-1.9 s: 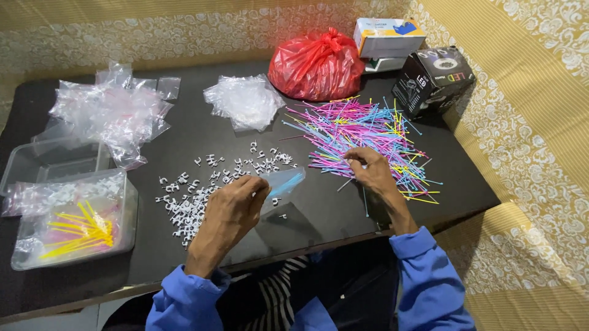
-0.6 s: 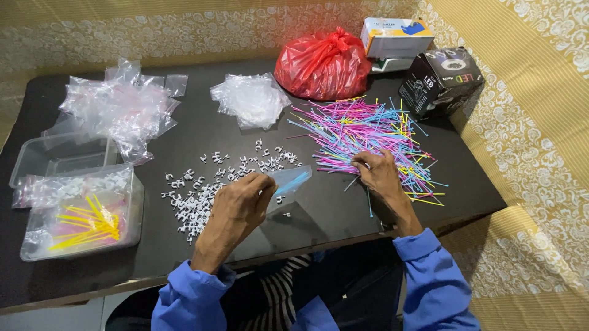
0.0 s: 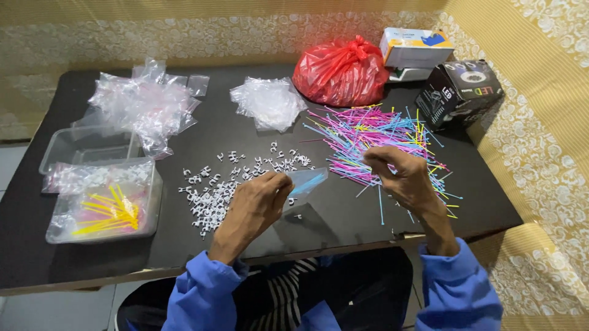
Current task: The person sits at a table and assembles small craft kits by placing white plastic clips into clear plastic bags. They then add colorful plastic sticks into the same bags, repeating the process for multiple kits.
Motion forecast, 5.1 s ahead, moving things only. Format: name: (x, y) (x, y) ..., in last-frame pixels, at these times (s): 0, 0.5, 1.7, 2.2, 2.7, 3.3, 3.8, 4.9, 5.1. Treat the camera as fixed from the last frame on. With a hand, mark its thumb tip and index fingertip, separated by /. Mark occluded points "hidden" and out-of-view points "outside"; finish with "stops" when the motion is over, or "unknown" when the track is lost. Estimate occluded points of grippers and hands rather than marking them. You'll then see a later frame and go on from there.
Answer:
blue plastic stick: (367, 163) (316, 182) hidden hidden hidden hidden hidden hidden hidden
right hand: (365, 161)/(358, 157) (326, 174)/(320, 173) (365, 166)/(359, 165) (362, 159)/(360, 154) (360, 159)/(357, 155) (361, 158)/(362, 146) (356, 168)/(352, 165) (358, 165)/(353, 157) (346, 172)/(345, 167)

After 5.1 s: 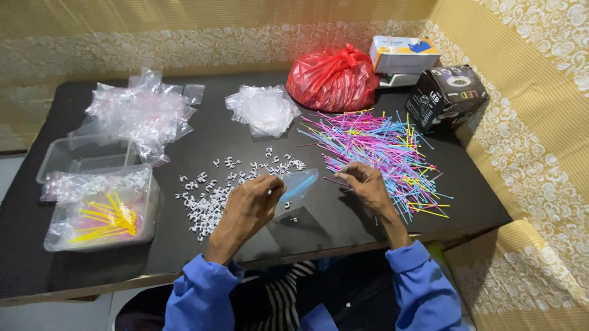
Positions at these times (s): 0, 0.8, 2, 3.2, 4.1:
right hand: (339, 175)/(338, 170) (313, 177)/(314, 172) (351, 177)/(349, 176) (363, 160)/(363, 154) (360, 161)/(362, 157)

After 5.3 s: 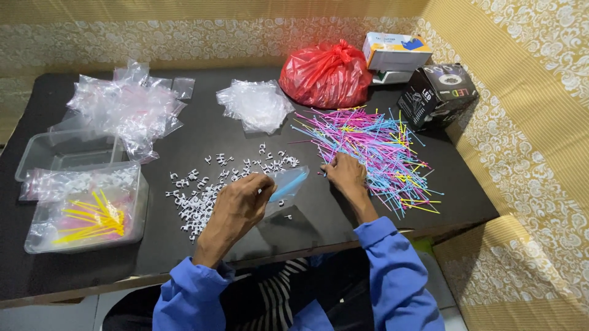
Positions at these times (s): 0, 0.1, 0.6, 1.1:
blue plastic stick: hidden hidden (343, 146) (306, 160)
right hand: (326, 167)/(333, 169) (327, 165)/(331, 166) (336, 157)/(336, 153) (296, 173)/(297, 164)

